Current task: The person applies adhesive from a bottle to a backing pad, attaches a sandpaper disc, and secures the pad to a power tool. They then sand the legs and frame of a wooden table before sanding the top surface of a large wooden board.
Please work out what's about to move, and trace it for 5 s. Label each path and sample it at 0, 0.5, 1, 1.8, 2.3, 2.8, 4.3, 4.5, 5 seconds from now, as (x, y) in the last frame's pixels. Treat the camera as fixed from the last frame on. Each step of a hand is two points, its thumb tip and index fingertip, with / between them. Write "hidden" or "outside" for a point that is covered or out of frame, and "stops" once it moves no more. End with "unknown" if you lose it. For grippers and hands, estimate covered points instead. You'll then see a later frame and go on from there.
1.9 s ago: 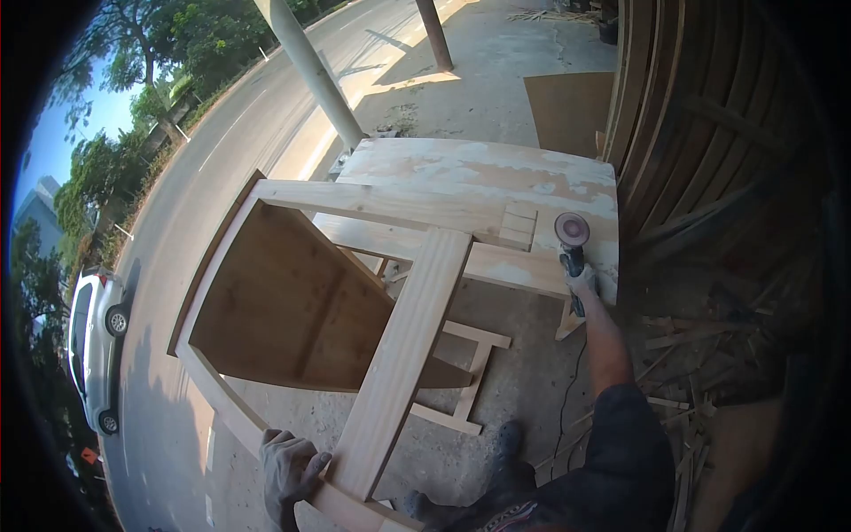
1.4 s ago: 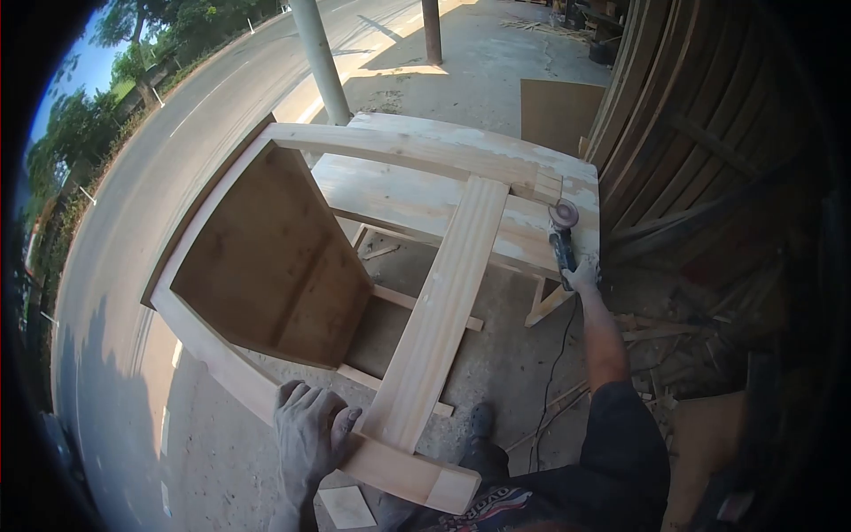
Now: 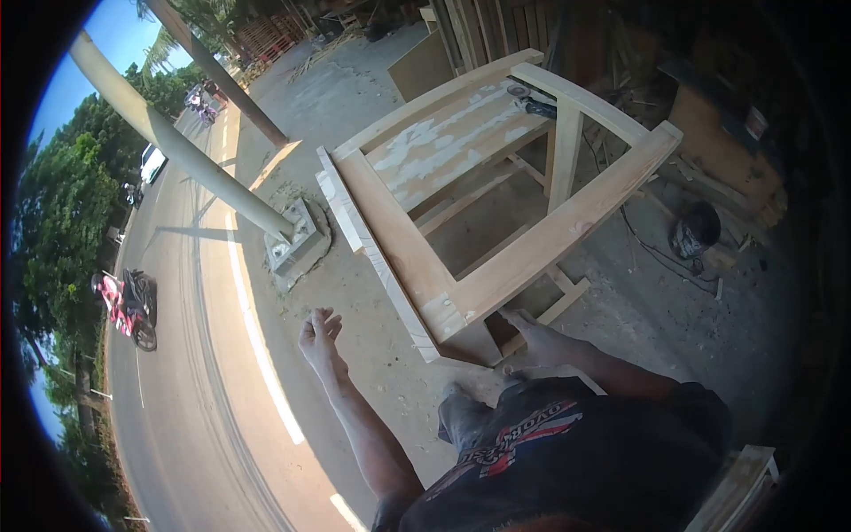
bare pine wooden table: (459, 239) (432, 233) (473, 302) (661, 434) (682, 392) (689, 415) (632, 413) (632, 401) (605, 377)
left hand: (317, 310)/(325, 310) (319, 155)/(333, 150) (317, 185)/(338, 175) (786, 417)/(786, 371) (651, 214)/(640, 204) (702, 244)/(682, 228) (672, 299)/(655, 287) (643, 282)/(640, 265) (449, 290)/(451, 301)
right hand: (505, 371)/(504, 312) (438, 368)/(477, 350) (499, 445)/(515, 437) (608, 511)/(606, 501) (618, 519)/(605, 509) outside outside outside (592, 531)/(577, 529)

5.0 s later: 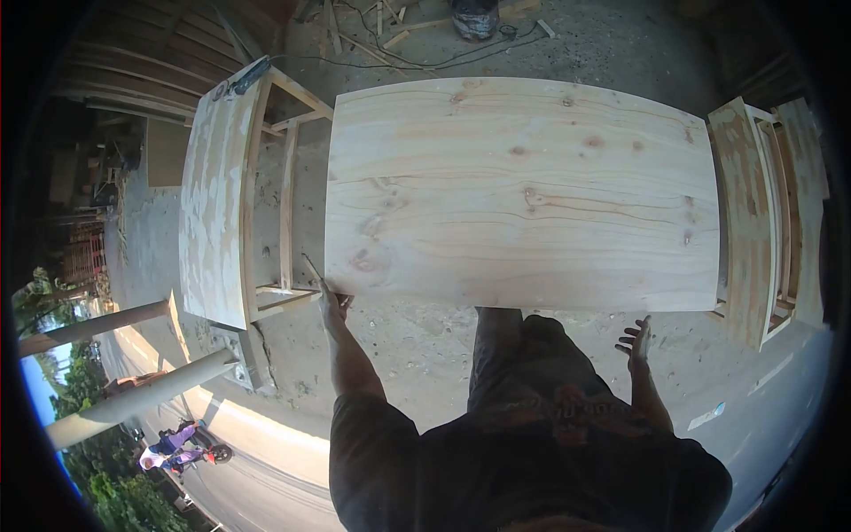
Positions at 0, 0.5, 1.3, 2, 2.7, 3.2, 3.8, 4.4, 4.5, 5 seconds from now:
blue angle grinder with sanding disc: (247, 77) (247, 77) (247, 77) (246, 77) outside (380, 50) (323, 40) (339, 58) stops
left hand: (320, 279)/(335, 280) (335, 286)/(348, 281) (279, 344)/(293, 358) (240, 69)/(254, 83) outside (346, 36)/(376, 36) (358, 57)/(367, 67) (379, 111)/(372, 121) stops
right hand: (646, 316)/(635, 321) (585, 342)/(591, 347) (290, 293)/(303, 288) (303, 121)/(316, 112) outside/(358, 9) (365, 51)/(392, 56) (316, 49)/(321, 54) (331, 65)/(337, 73) stops

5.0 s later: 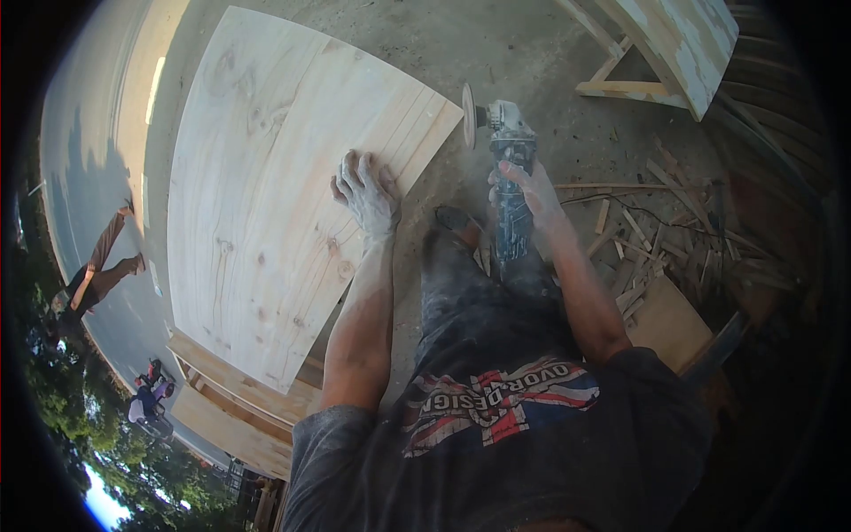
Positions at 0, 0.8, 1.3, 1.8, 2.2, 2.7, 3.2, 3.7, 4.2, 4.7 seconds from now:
blue angle grinder with sanding disc: (512, 176) (543, 146) (506, 187) (511, 176) (547, 138) (541, 48) outside outside outside outside
left hand: (385, 169)/(368, 154) (382, 170)/(367, 155) (384, 171)/(369, 155) (383, 170)/(369, 154) (382, 171)/(368, 155) (377, 174)/(364, 157) (288, 94)/(265, 93) (269, 48)/(245, 54) (273, 49)/(250, 55) (277, 49)/(254, 55)
right hand: (500, 164)/(504, 152) (520, 137)/(524, 123) (490, 172)/(494, 167) (503, 154)/(491, 166) (516, 131)/(518, 127) (523, 50)/(530, 60) outside outside outside outside

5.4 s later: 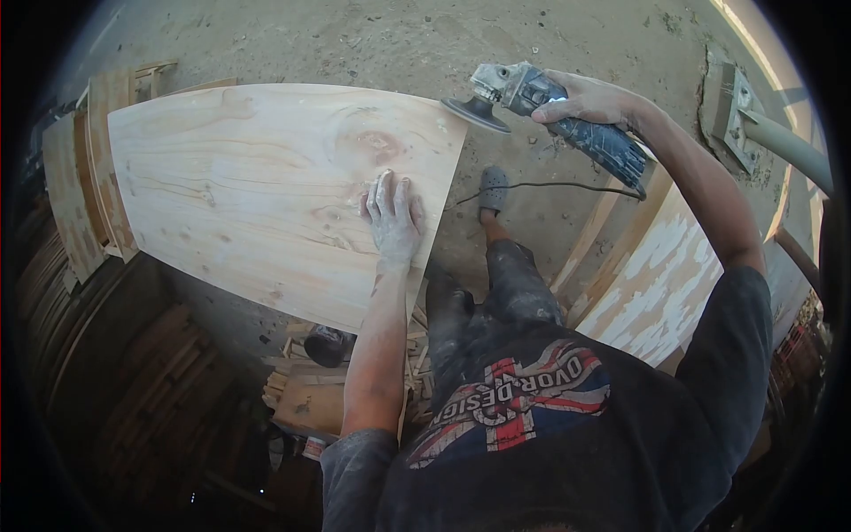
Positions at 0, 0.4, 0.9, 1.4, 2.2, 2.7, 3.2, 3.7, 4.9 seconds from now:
blue angle grinder with sanding disc: (558, 117) (556, 150) (516, 190) (557, 137) (539, 181) (521, 286) (416, 431) (229, 417) (134, 344)
left hand: (415, 197)/(404, 178) (415, 198)/(403, 178) (415, 196)/(404, 177) (415, 195)/(404, 177) (414, 195)/(406, 178) (403, 211)/(394, 196) (344, 366)/(344, 362) (266, 375)/(276, 366) (139, 222)/(145, 213)
right hand: (535, 122)/(539, 86) (528, 142)/(541, 118) (510, 156)/(508, 167) (526, 113)/(532, 118) (518, 144)/(519, 166) (534, 254)/(507, 264) (419, 440)/(410, 419) (225, 434)/(210, 405) (130, 343)/(137, 339)

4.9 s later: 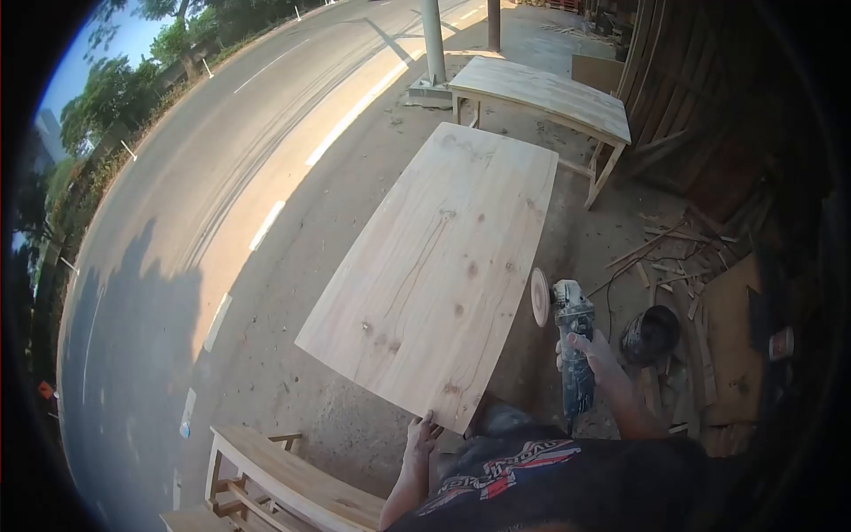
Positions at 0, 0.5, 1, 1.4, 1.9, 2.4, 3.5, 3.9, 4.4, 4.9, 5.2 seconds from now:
blue angle grinder with sanding disc: (574, 339) (527, 453) (434, 479) (425, 473) (432, 467) (434, 466) (436, 469) (425, 459) (462, 477) (427, 469) (390, 459)
left hand: (429, 410)/(427, 410) (414, 403)/(415, 404) (451, 385)/(465, 376) stops
right hand: (568, 336)/(565, 332) (529, 448)/(527, 442) (447, 474)/(444, 471) (438, 468)/(434, 464) (436, 461)/(432, 458) (439, 461)/(437, 459) (446, 460)/(437, 459) (445, 457)/(427, 449) (466, 462)/(460, 467) (452, 459)/(436, 456) (408, 462)/(398, 452)

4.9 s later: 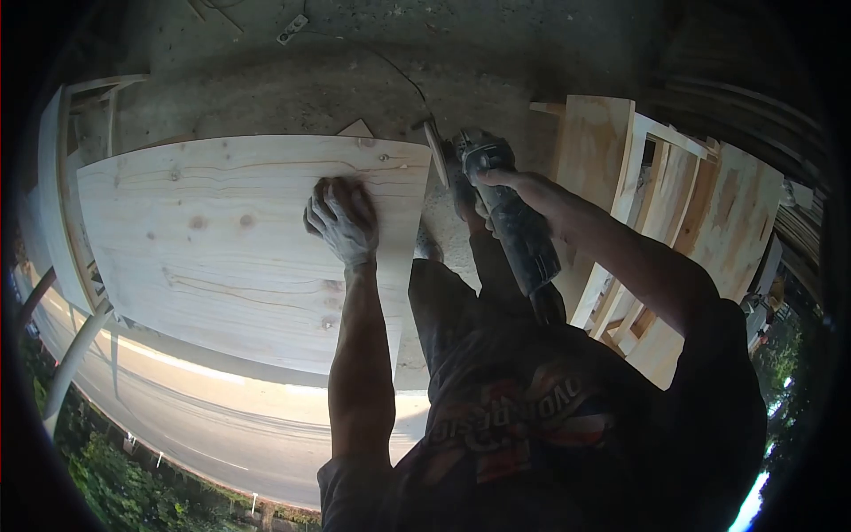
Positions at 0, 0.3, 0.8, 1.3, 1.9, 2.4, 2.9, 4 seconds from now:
blue angle grinder with sanding disc: (508, 210) (503, 272) (523, 392) (444, 431) (382, 413) (379, 410) (380, 411) (403, 417)
left hand: (358, 191)/(334, 177) (359, 191)/(336, 182) (370, 327)/(364, 317) (384, 350)/(385, 343) (388, 348)/(386, 341) stops
right hand: (481, 174)/(481, 194) (501, 247)/(486, 258) (513, 397)/(518, 382) (437, 432)/(442, 422) (383, 412)/(383, 403) (379, 408)/(380, 400) (380, 409)/(379, 402) (396, 415)/(399, 407)

